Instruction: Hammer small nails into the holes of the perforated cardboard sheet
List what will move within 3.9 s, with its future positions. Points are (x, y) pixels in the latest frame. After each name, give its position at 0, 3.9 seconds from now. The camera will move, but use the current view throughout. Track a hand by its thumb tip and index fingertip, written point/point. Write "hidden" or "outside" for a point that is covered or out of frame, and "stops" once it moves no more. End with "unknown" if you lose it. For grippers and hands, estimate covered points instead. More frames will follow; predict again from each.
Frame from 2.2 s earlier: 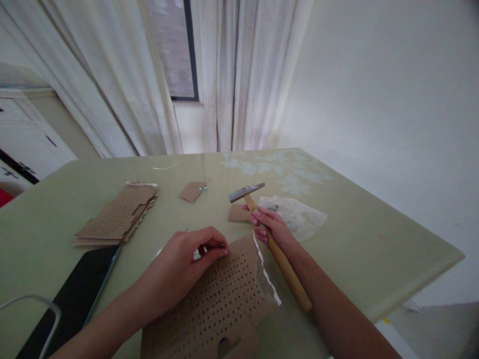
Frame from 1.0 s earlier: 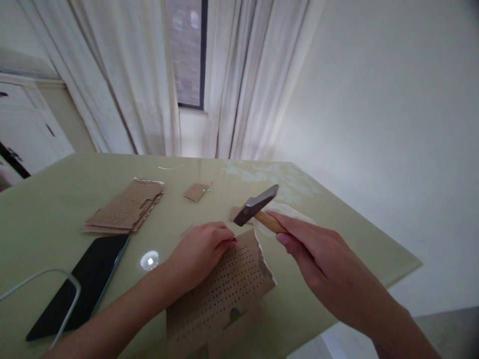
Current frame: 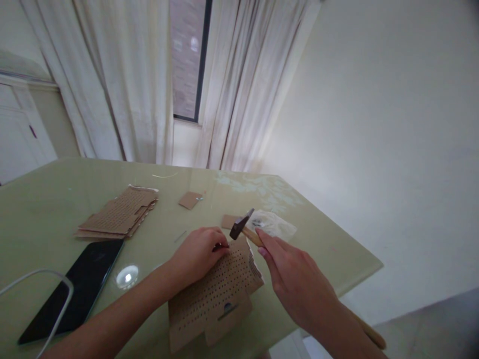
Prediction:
wooden-handled hammer: (288, 263) (321, 283)
right hand: (261, 252)/(252, 233) (311, 229)/(290, 226)

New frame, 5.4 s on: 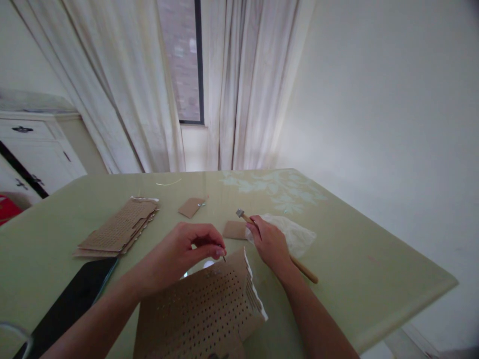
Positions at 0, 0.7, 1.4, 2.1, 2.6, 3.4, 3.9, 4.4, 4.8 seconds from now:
wooden-handled hammer: (274, 246) (275, 246) (274, 246) (274, 246) (299, 257) (301, 282) (302, 302) (275, 260) (275, 262)
left hand: (221, 248)/(220, 256) (221, 256)/(221, 265) (221, 258)/(221, 266) (224, 261)/(223, 268) (229, 268)/(226, 270) (226, 272)/(223, 274) (227, 284)/(229, 268) (181, 228)/(182, 226) (179, 241)/(180, 245)
right hand: (249, 223)/(249, 224) (250, 224)/(250, 225) (249, 225)/(250, 226) (249, 225)/(249, 227) (260, 238)/(262, 251) (253, 259)/(254, 263) (248, 267)/(252, 272) (256, 220)/(251, 215) (259, 224)/(253, 220)

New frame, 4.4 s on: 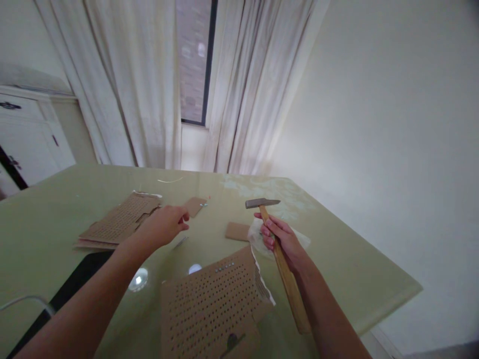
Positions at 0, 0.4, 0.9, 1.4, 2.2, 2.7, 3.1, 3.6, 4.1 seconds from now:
wooden-handled hammer: (281, 259) (277, 262) (278, 265) (279, 264) (279, 264) (279, 264) (279, 264) (279, 264) (317, 269)
small metal nail: hidden (189, 239) (237, 252) (236, 256) (237, 255) (239, 254) (229, 247) (239, 253) (241, 254)
left hand: (187, 226)/(187, 224) (183, 239)/(182, 243) (238, 250)/(237, 256) (236, 252)/(237, 259) (236, 253)/(238, 260) (237, 253)/(240, 261) (236, 252)/(238, 261) (237, 252)/(240, 260) (241, 258)/(243, 265)
right hand: (265, 221)/(258, 218) (264, 226)/(256, 222) (265, 226)/(256, 221) (266, 226)/(257, 221) (265, 226)/(257, 220) (265, 226)/(256, 221) (265, 227)/(256, 221) (265, 226)/(256, 222) (279, 252)/(265, 242)

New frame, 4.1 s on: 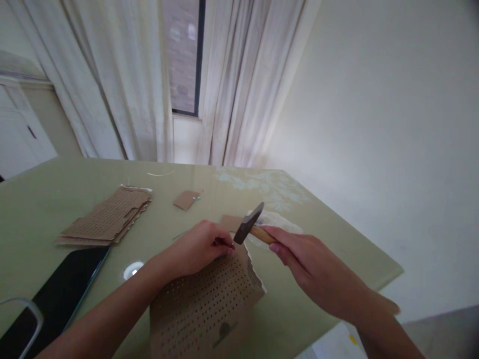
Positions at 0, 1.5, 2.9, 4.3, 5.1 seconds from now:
wooden-handled hammer: (307, 259) (304, 280) (274, 257) (272, 255) (309, 262)
small metal nail: hidden hidden (212, 217) (233, 247) (238, 244)
left hand: (233, 250)/(234, 257) (231, 273)/(239, 251) (211, 221)/(211, 222) (231, 243)/(234, 252) (236, 247)/(238, 256)
right hand: (270, 244)/(256, 234) (266, 258)/(255, 239) (258, 221)/(250, 215) (258, 221)/(250, 216) (278, 245)/(263, 227)

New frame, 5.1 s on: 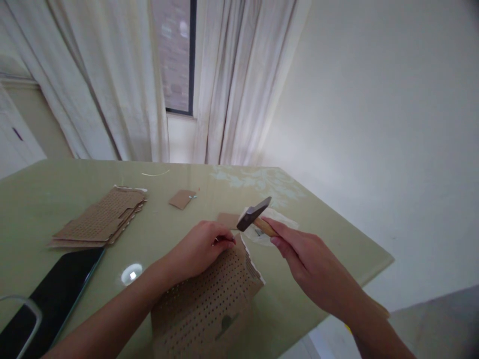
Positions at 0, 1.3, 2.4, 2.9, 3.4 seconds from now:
wooden-handled hammer: (303, 253) (299, 275) (272, 242) (250, 238) (254, 241)
perforated cardboard sheet with red back: (206, 296) (211, 297) (206, 280) (173, 257) (139, 234)
left hand: (232, 243)/(235, 251) (236, 259)/(235, 250) (226, 244)/(223, 242) unknown
right hand: (272, 238)/(258, 222) (266, 257)/(253, 234) (254, 220)/(248, 208) (233, 233)/(225, 219) (238, 231)/(231, 223)

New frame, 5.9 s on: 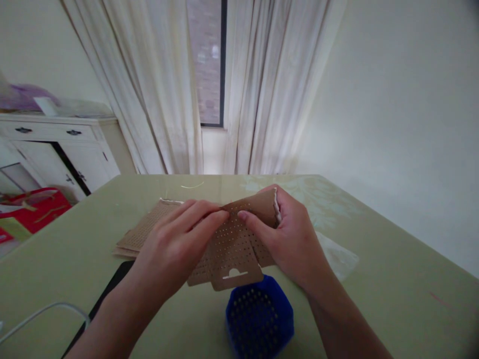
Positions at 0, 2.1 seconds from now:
perforated cardboard sheet with red back: (225, 239) (217, 255)
left hand: (222, 229)/(237, 219) (209, 208)/(213, 200)

